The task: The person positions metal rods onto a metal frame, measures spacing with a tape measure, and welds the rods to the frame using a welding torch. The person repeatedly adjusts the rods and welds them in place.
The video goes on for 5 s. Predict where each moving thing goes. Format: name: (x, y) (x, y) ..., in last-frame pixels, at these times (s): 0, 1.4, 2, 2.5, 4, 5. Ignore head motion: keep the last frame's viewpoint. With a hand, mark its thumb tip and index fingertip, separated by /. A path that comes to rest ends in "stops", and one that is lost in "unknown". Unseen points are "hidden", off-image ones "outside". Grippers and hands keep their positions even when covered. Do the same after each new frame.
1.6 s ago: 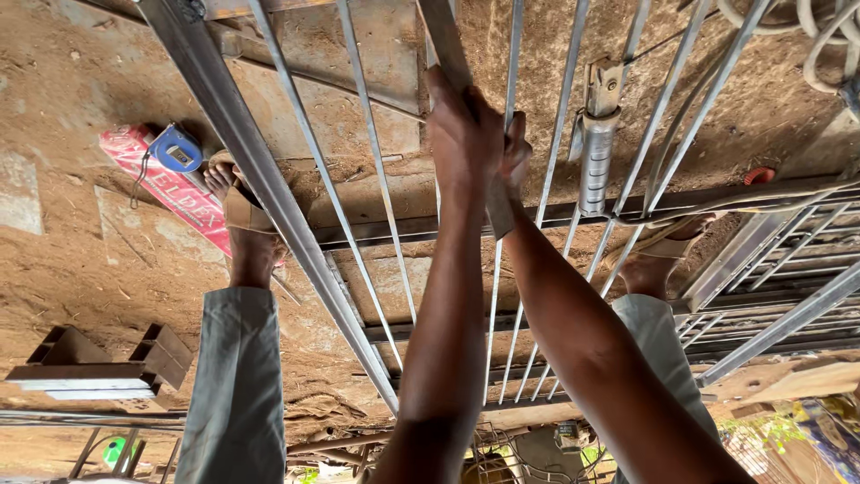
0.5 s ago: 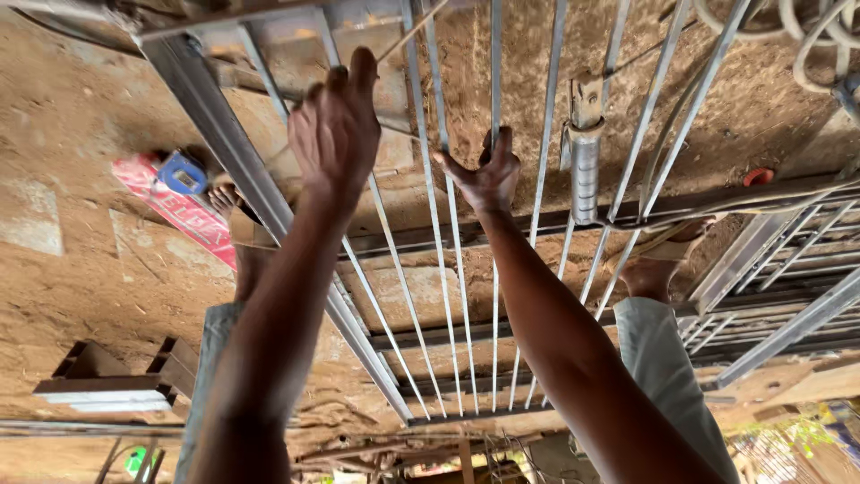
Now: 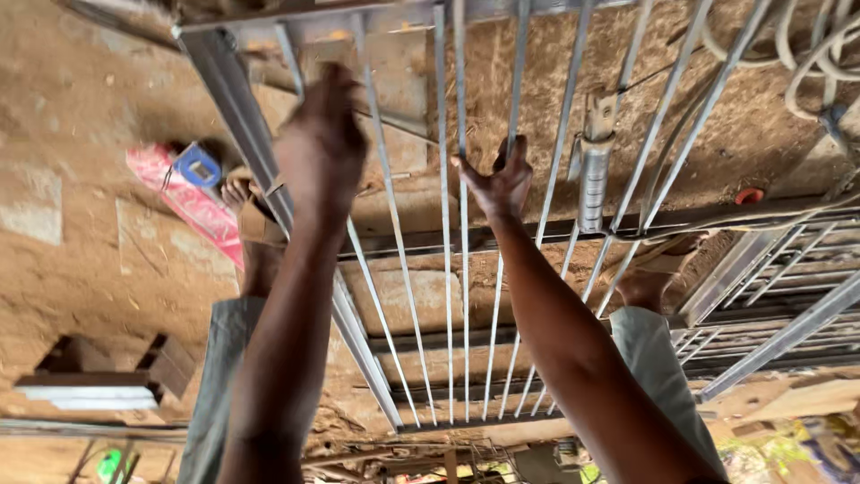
blue tape measure: (198, 167) (363, 179) hidden hidden (279, 115) (195, 167)
flat steel try square: hidden (86, 130) (86, 130) (86, 130) (86, 130) (118, 118)
thin metal rod: (505, 208) (493, 225) (493, 225) (498, 216) (499, 201) (516, 217)
left hand: (337, 97)/(349, 81) (384, 159)/(362, 118) (370, 54)/(367, 48) (400, 37)/(382, 31) (305, 91)/(257, 78) (145, 146)/(88, 141)
right hand: (460, 154)/(504, 140) (380, 184)/(366, 158) (442, 128)/(533, 94) (448, 116)/(492, 98) (456, 100)/(488, 86) (467, 128)/(517, 99)

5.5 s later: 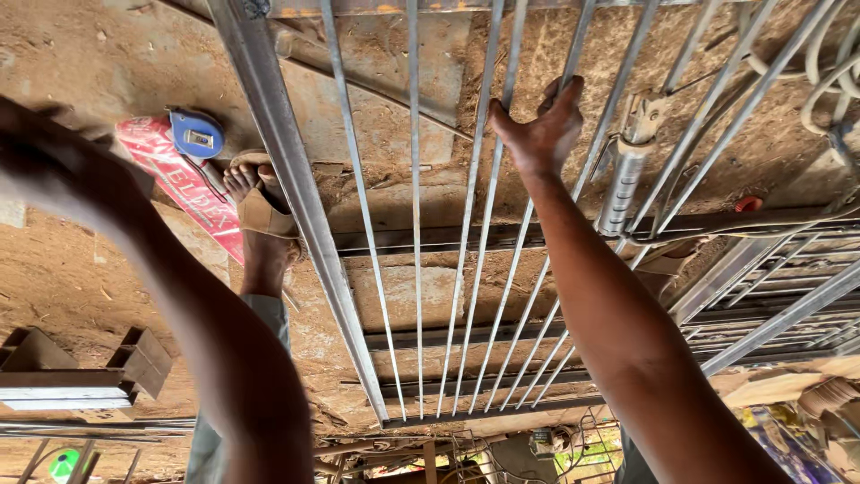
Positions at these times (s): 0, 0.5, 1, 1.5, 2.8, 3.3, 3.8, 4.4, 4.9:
blue tape measure: (196, 134) (196, 134) (196, 134) (196, 134) (196, 134) (196, 134) (196, 134) (193, 138) (344, 145)
flat steel try square: (262, 92) (511, 121) (539, 101) (497, 118) (541, 121) (346, 111) (222, 84) (107, 59) (107, 59)
thin metal rod: (529, 204) (534, 198) (548, 199) (542, 202) (554, 202) (530, 202) (529, 206) (520, 216) (528, 221)
left hand: (29, 122)/(2, 118) (526, 150)/(509, 129) (540, 115)/(531, 107) (514, 130)/(504, 124) (557, 135)/(538, 119) (382, 141)/(389, 130) unknown
right hand: (502, 97)/(545, 86) (510, 85)/(542, 85) (524, 95)/(562, 75) (503, 107)/(555, 79) (507, 110)/(563, 79) (494, 96)/(543, 84) (495, 94)/(542, 88) (489, 97)/(556, 68) (387, 155)/(371, 120)

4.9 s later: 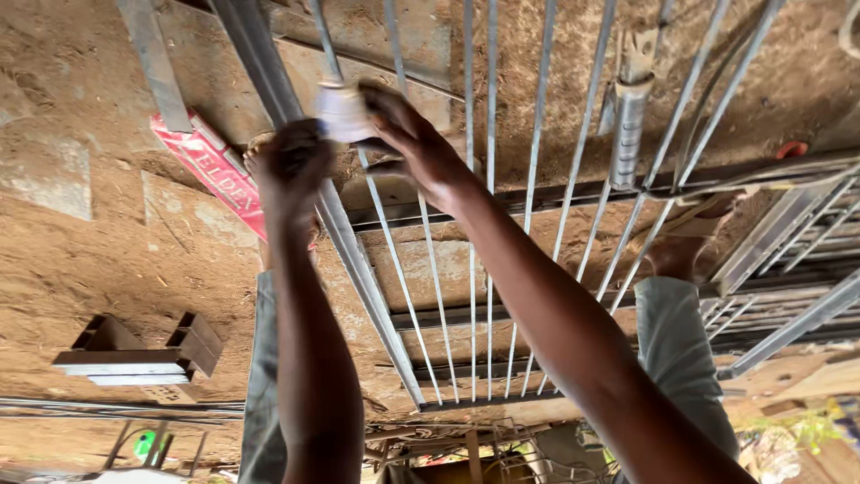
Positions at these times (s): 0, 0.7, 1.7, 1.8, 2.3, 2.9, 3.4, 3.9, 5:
blue tape measure: (343, 113) (451, 125) hidden hidden outside outside hidden hidden hidden
welding electrode holder: (630, 105) (630, 105) (630, 105) (630, 105) (630, 105) (630, 105) (630, 105) (630, 105) (585, 98)
thin metal rod: (470, 155) (470, 155) (470, 155) (470, 155) (470, 155) (470, 155) (477, 57) (481, 79) (479, 60)
thin metal rod: (531, 188) (531, 188) (545, 176) (549, 174) (540, 152) (543, 144) (537, 167) (542, 204) (542, 204)
left hand: (330, 145)/(316, 123) (462, 136)/(447, 69) outside outside outside outside (502, 102)/(462, 94) (504, 106)/(474, 97) (501, 105)/(462, 92)
right hand: (382, 119)/(373, 92) (467, 125)/(480, 81) (489, 58)/(568, 3) (491, 54)/outside (490, 64)/(573, 12) (490, 63)/(582, 10) (486, 45)/(556, 12) (587, 83)/(683, 89) (559, 133)/(603, 77)

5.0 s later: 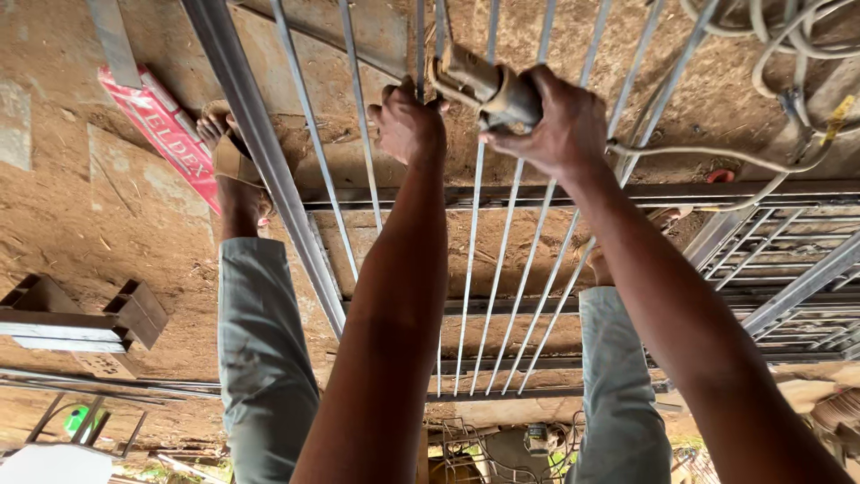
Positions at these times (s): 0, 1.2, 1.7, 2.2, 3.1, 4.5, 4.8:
welding electrode holder: (511, 97) (504, 97) (494, 104) (493, 89) (498, 92) stops
left hand: (444, 100)/(410, 84) (439, 95)/(406, 85) (440, 101)/(406, 87) (441, 100)/(412, 85) (423, 81)/(408, 80) (436, 95)/(407, 92) (437, 98)/(405, 96)
right hand: (487, 126)/(523, 79) (515, 73)/(486, 78) (535, 65)/(485, 80) (485, 64)/(483, 76) (505, 62)/(480, 72) (507, 50)/(480, 83) (508, 50)/(480, 80)

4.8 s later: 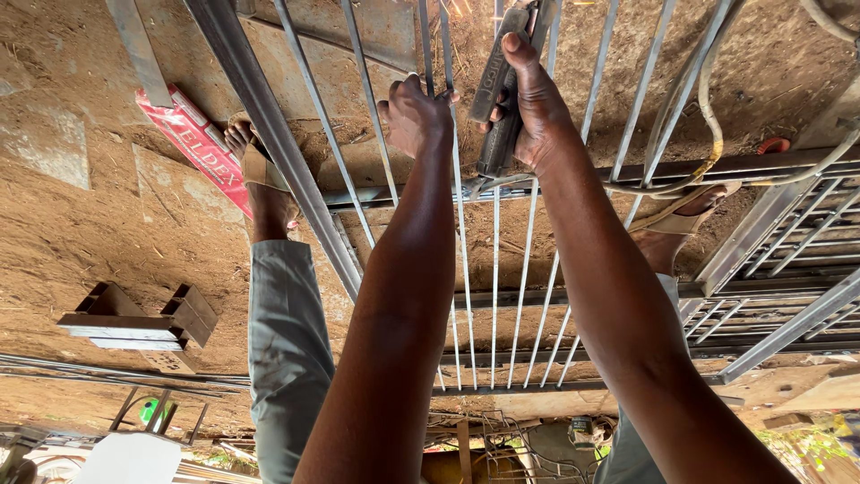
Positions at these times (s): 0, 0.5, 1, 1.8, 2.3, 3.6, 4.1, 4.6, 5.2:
blue tape measure: hidden hidden hidden hidden (147, 319) hidden hidden hidden outside
welding electrode holder: (508, 83) (508, 80) (501, 85) (502, 137) (552, 383) outside outside outside (845, 294)
thin metal rod: (427, 54) (428, 53) (429, 60) (407, 197) (377, 342) stops
left hand: (451, 93)/(419, 93) (443, 93)/(416, 94) (438, 97)/(422, 96) (423, 133)/(384, 108) (168, 315)/(191, 324) outside outside outside outside
right hand: (511, 41)/(488, 73) (501, 45)/(488, 72) (495, 47)/(486, 76) (466, 165)/(484, 140) (533, 415)/(566, 388) outside outside outside (851, 317)/outside

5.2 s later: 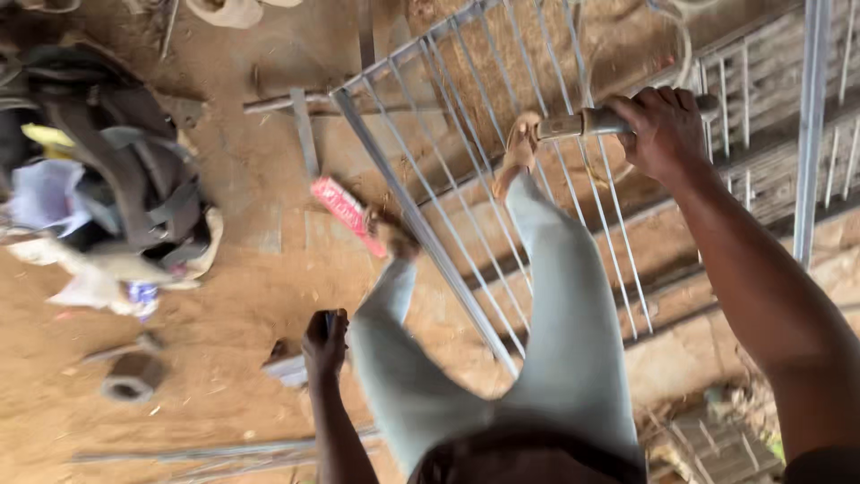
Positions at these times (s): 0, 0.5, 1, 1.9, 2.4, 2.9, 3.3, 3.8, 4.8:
blue tape measure: (328, 323) (393, 150) (410, 100) (410, 120) (390, 92) stops
thin metal rod: (477, 155) (477, 155) (477, 155) (477, 155) (487, 130) (490, 131) (488, 129) stops
thin metal rod: (468, 159) (468, 159) (468, 159) (468, 159) (481, 136) (478, 138) stops
left hand: (342, 307)/(340, 314) (400, 139)/(399, 144) (420, 89)/(416, 91) (425, 106)/(416, 105) (399, 81)/(390, 76) (400, 83)/(394, 82) (399, 81)/(388, 80) (403, 80)/(399, 77) (401, 81)/(395, 73)
right hand: (622, 130)/(612, 101) (556, 25)/(553, 3) unknown

